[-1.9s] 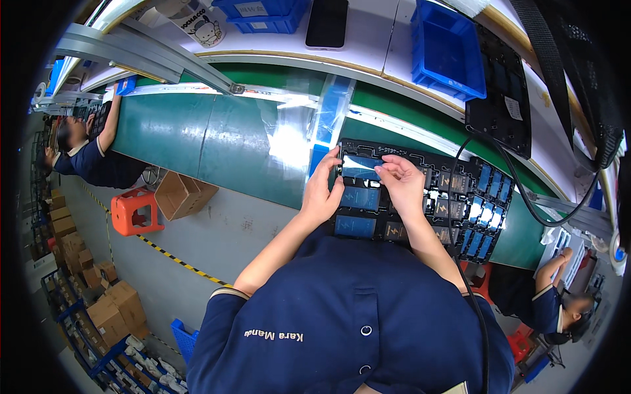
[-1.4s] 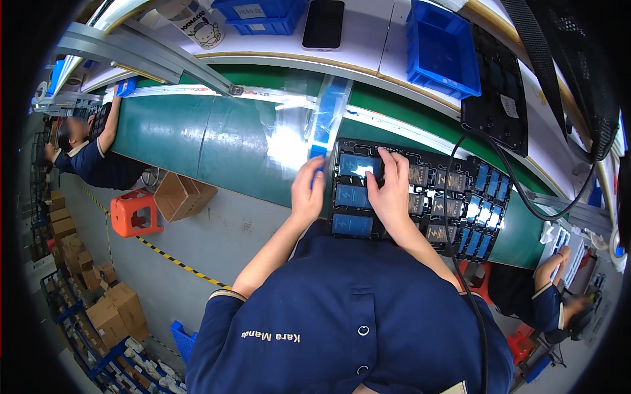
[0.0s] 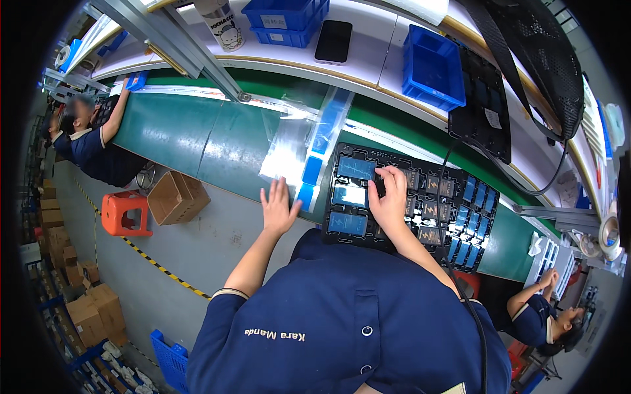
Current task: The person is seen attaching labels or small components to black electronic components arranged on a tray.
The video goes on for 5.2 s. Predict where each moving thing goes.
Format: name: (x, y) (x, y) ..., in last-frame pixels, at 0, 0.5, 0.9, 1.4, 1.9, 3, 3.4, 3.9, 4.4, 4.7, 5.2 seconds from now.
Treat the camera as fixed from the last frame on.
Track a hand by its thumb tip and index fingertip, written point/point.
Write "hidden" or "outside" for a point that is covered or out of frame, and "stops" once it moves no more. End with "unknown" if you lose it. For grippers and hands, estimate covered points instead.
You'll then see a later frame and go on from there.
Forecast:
blue protective film: hidden hidden hidden (351, 192) (360, 187) (398, 179) (397, 180) (397, 180) (399, 178) (399, 178) (408, 177)
clear backing strip for blue films: hidden (312, 179) (313, 174) (330, 184) (344, 178) (349, 129) (349, 128) (349, 127) (348, 127) (358, 130) (367, 194)
left hand: (299, 201)/(285, 181) (307, 202)/(310, 189) (307, 184)/(307, 174) (335, 199)/(341, 180) (362, 201)/(359, 195) (377, 162)/(370, 142) (378, 163)/(371, 142) (381, 170)/(370, 143) (385, 177)/(371, 142) (382, 169)/(375, 145) (374, 204)/(386, 173)
right hand: (373, 183)/(379, 170) (374, 183)/(380, 170) (373, 183)/(380, 171) (351, 203)/(355, 179) (375, 207)/(374, 198) (410, 182)/(413, 172) (410, 182)/(413, 173) (409, 181)/(412, 173) (409, 181)/(412, 173) (407, 182)/(417, 168) (388, 196)/(387, 173)

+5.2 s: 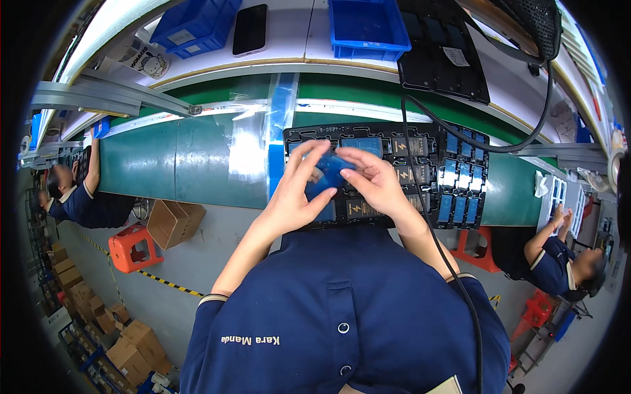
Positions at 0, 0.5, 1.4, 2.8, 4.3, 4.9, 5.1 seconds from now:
blue protective film: (333, 171) (329, 179) (363, 178) (357, 178) (364, 176) stops
blue protective film: hidden hidden hidden hidden (314, 185) (325, 217) (333, 223)
clear backing strip for blue films: (321, 177) (295, 161) (290, 133) (307, 133) (314, 195) (316, 230) (319, 237)
left hand: (328, 188)/(331, 151) (325, 176)/(310, 173) (333, 172)/(318, 136) (312, 156)/(299, 142) (314, 192)/(318, 165) (328, 226)/(319, 219) (334, 232)/(312, 232)
right hand: (344, 174)/(337, 149) (349, 180)/(347, 173) (378, 175)/(382, 166) (341, 175)/(344, 148) (339, 200)/(322, 177) (334, 227)/(330, 208) (339, 231)/(337, 222)

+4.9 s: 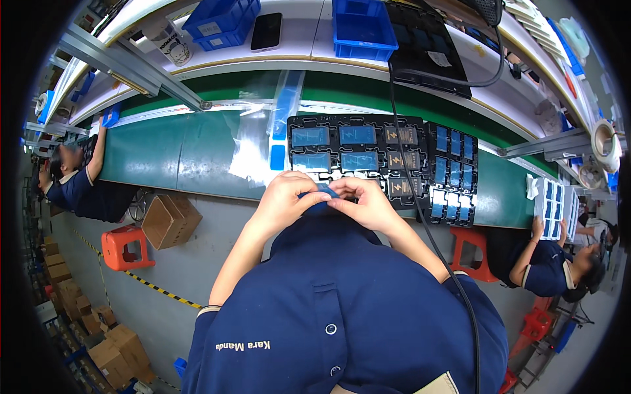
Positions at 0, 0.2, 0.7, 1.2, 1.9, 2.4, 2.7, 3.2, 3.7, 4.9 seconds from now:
blue protective film: (323, 192) (330, 200) (357, 188) (359, 189) (360, 189) (356, 191) hidden hidden hidden (362, 191)
blue protective film: hidden hidden hidden hidden hidden hidden (339, 196) (326, 191) (341, 193) (387, 191)
clear backing strip for blue films: (314, 204) (317, 214) (321, 225) (328, 220) (330, 220) (333, 221) (337, 216) (326, 204) (336, 205) hidden
left hand: (326, 199)/(317, 194) (331, 208)/(309, 209) (332, 218)/(329, 213) (340, 216)/(334, 212) (340, 215)/(335, 213) (338, 220)/(340, 218) (323, 214)/(329, 222) (325, 190)/(329, 172) (339, 194)/(339, 187) (252, 116)/(222, 111)
right hand: (332, 202)/(328, 184) (336, 209)/(334, 201) (375, 190)/(375, 182) (373, 188)/(375, 177) (371, 190)/(373, 179) (350, 202)/(346, 189) (350, 203)/(342, 188) (337, 199)/(344, 180) (344, 200)/(342, 186) (402, 194)/(404, 189)

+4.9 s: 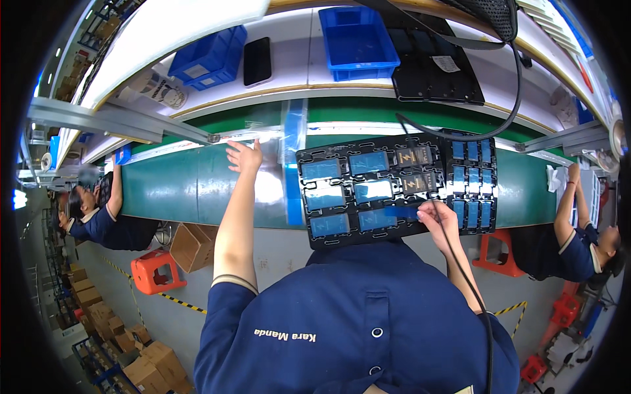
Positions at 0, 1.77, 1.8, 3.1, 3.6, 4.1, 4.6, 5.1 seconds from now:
blue protective film: (402, 212) (418, 208) (418, 208) (415, 210) (416, 211) (421, 210) (416, 206) (414, 207)
clear backing strip for blue films: hidden hidden hidden (293, 181) (271, 177) (305, 166) stops
left hand: (259, 145)/(227, 145) (394, 242)/(406, 215) (394, 242)/(407, 215) (302, 205)/(293, 189) (280, 181)/(268, 165) (323, 198)/(317, 176) (324, 200)/(319, 178) unknown
right hand: (418, 213)/(419, 208) (432, 207)/(432, 199) (432, 207)/(432, 199) (425, 202)/(429, 196) (430, 204)/(433, 201) (435, 213)/(435, 204) (424, 204)/(427, 196) (423, 205)/(425, 196)

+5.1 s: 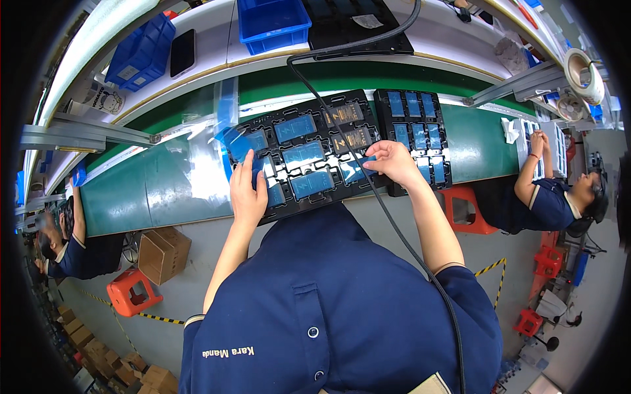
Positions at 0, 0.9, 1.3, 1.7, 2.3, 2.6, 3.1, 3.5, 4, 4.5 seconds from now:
blue protective film: hidden hidden (298, 182) (293, 189) (312, 179) (350, 143) stops
clear backing strip for blue films: (238, 145) (241, 145) (288, 145) (262, 159) (263, 144) (195, 143) (246, 164) (242, 163) (241, 162) (281, 154)
right hand: (365, 166)/(367, 157) (365, 166)/(368, 156) (318, 203)/(319, 175) (303, 196)/(295, 182) (326, 175)/(321, 169) (364, 143)/(366, 129) (364, 136)/(367, 126) (363, 137)/(367, 129) (363, 137)/(366, 129) (312, 187)/(308, 157)

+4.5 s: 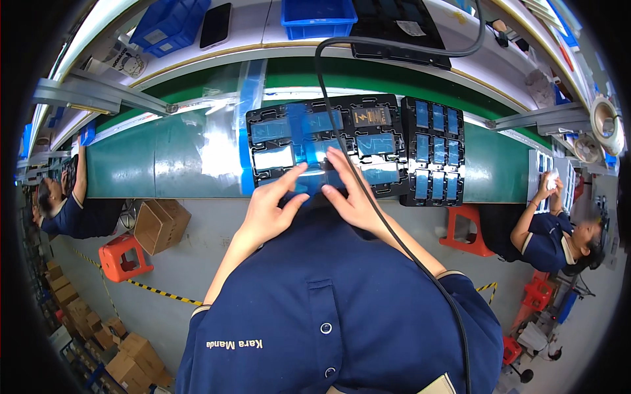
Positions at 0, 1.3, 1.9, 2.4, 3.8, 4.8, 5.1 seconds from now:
blue protective film: (314, 181) (371, 116) (368, 118) hidden (364, 119) (367, 114) (367, 114)
clear backing strip for blue films: (303, 146) (232, 145) (231, 146) (231, 146) (228, 152) (228, 146) (225, 147)
left hand: (300, 198)/(299, 164) (268, 152)/(233, 138) (268, 153)/(238, 136) (268, 152)/(239, 136) (272, 148)/(244, 133) (263, 145)/(237, 131) (249, 143)/(238, 131)
right hand: (329, 184)/(331, 154) (383, 117)/(387, 105) (383, 120)/(386, 112) unknown

